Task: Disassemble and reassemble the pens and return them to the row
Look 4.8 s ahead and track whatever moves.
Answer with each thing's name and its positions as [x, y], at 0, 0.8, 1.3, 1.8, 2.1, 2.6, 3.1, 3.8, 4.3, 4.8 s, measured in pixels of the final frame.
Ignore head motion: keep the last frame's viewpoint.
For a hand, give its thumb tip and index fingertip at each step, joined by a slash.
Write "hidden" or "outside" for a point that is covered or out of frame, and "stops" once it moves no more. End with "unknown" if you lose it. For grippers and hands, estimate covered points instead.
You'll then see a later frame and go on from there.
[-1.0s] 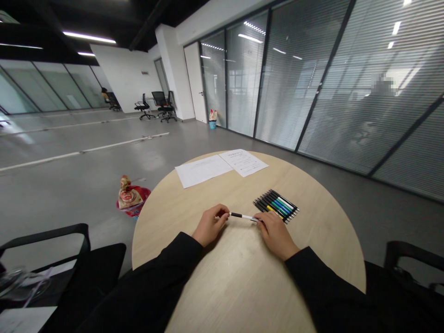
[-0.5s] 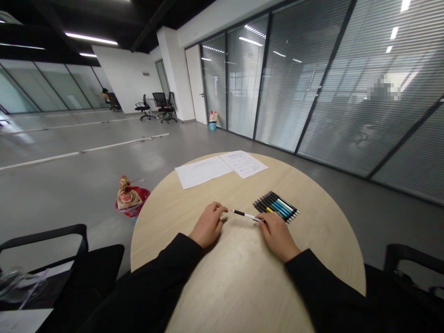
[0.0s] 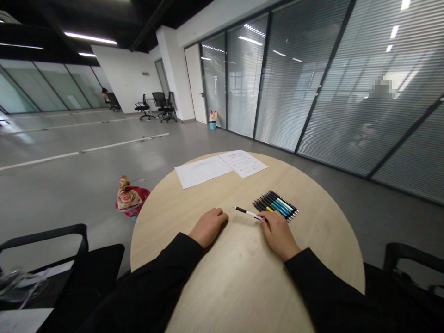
white pen with black grip: [249, 213] [249, 213] [244, 217] [242, 218] [241, 218] [242, 218] [242, 218] [241, 218] [240, 218] [233, 220]
left hand: [225, 220]/[227, 224] [224, 216]/[227, 214] [223, 209]/[221, 221] [227, 211]/[218, 224] [227, 211]/[222, 221] [232, 220]/[229, 209] [231, 216]/[227, 218] [232, 216]/[227, 217] [228, 212]/[223, 221] [225, 204]/[221, 211]
right hand: [262, 219]/[257, 217] [262, 219]/[257, 218] [258, 221]/[253, 220] [256, 223]/[250, 222] [256, 223]/[250, 223] [257, 222]/[252, 222] [257, 222]/[252, 222] [255, 224]/[250, 223] [254, 224]/[249, 223] [245, 239]/[233, 230]

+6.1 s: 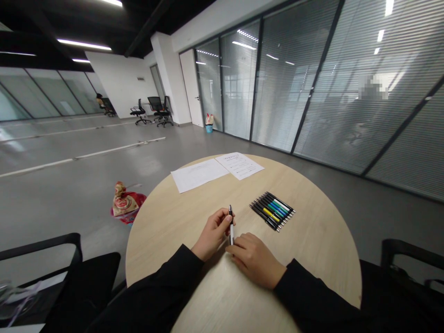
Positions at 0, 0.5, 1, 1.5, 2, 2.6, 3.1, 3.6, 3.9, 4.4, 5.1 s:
white pen with black grip: [232, 229] [232, 232] [233, 231] [233, 231] [233, 228] [235, 224] [240, 225] [258, 219] [260, 218] stops
left hand: [236, 215]/[234, 221] [236, 217]/[234, 223] [235, 219]/[234, 223] [235, 219]/[234, 223] [232, 216]/[229, 222] [230, 215]/[226, 222] [229, 216]/[226, 217] [228, 219]/[226, 217] [229, 219]/[227, 218] [231, 221]/[228, 221] [235, 247]/[234, 220]
right hand: [232, 256]/[229, 254] [232, 260]/[228, 253] [235, 256]/[230, 252] [235, 254]/[230, 251] [239, 248]/[233, 245] [247, 235]/[241, 229] [253, 233]/[251, 235] [268, 228]/[267, 229] [270, 228]/[271, 230] [271, 227]/[271, 228] [237, 261]/[237, 225]

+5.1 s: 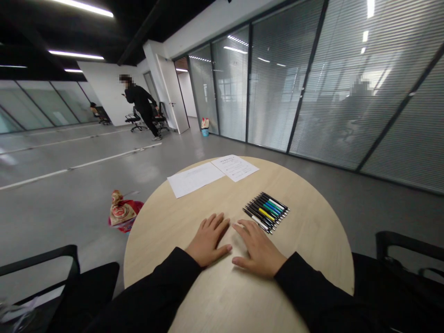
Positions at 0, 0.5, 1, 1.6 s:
right hand: [234, 262]/[233, 226] [227, 275]/[229, 229] unknown

